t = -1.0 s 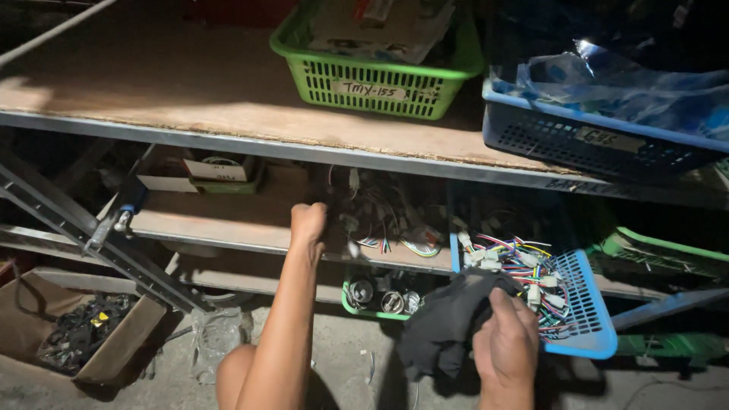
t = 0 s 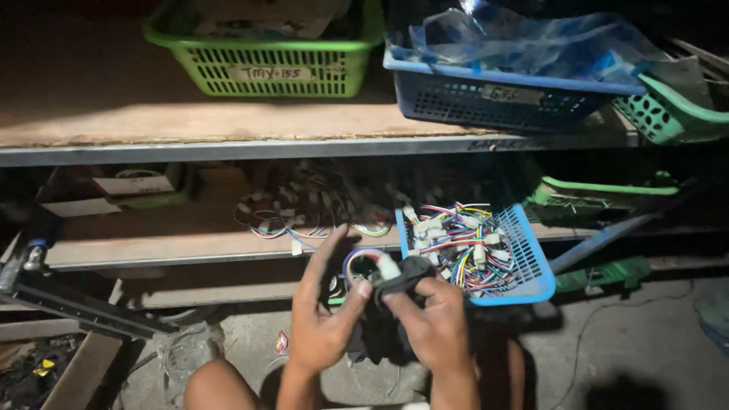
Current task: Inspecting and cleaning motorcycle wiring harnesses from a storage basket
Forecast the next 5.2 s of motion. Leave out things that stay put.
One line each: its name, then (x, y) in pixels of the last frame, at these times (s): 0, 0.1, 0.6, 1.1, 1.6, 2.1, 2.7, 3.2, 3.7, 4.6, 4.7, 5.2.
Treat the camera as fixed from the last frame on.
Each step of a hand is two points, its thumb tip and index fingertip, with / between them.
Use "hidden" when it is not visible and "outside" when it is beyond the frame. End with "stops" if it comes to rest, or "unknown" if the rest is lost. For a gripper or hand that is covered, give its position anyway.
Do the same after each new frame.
dark gray cloth: (393, 307) (390, 312) (402, 310) (401, 312) (404, 334) (407, 328) (407, 336) (406, 328) (417, 319) (415, 319) (415, 315) (407, 310)
looped multicolored wire harness with white connector: (371, 266) (369, 285) (370, 293) (377, 305) (381, 318) (380, 321) (385, 319) (378, 315) (344, 283) (403, 263) (393, 249) (385, 235)
left hand: (366, 289)/(345, 231) (375, 309)/(384, 263) (380, 309)/(384, 282) (377, 321)/(385, 298) (391, 332)/(396, 308) (393, 335)/(395, 313) (392, 334)/(397, 313) (388, 327)/(389, 309) (350, 289)/(344, 255) (379, 282)/(383, 270) (369, 270)/(375, 262) (368, 264)/(371, 258)
right hand: (389, 299)/(385, 292) (384, 314)/(386, 312) (412, 303)/(397, 297) (414, 311)/(399, 292) (420, 319)/(400, 305) (419, 324)/(402, 310) (421, 323)/(400, 297) (413, 320)/(399, 306) (478, 282)/(444, 271) (432, 277)/(439, 263) (451, 271)/(448, 253) (421, 283)/(421, 279)

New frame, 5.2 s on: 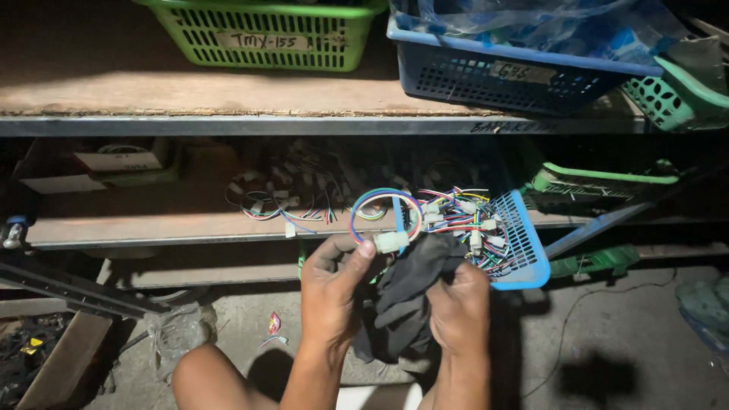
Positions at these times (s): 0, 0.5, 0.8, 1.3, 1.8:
looped multicolored wire harness with white connector: (386, 221) (404, 238) (406, 243) (411, 255) (397, 265)
left hand: (367, 250)/(371, 245) (384, 274)/(386, 266) (391, 279)/(388, 273) (389, 294)/(391, 266) (384, 307)/(378, 307)
right hand: (421, 272)/(422, 267) (422, 277)/(417, 259) (422, 279)/(421, 254) (433, 293)/(423, 268) (429, 294)/(418, 274)

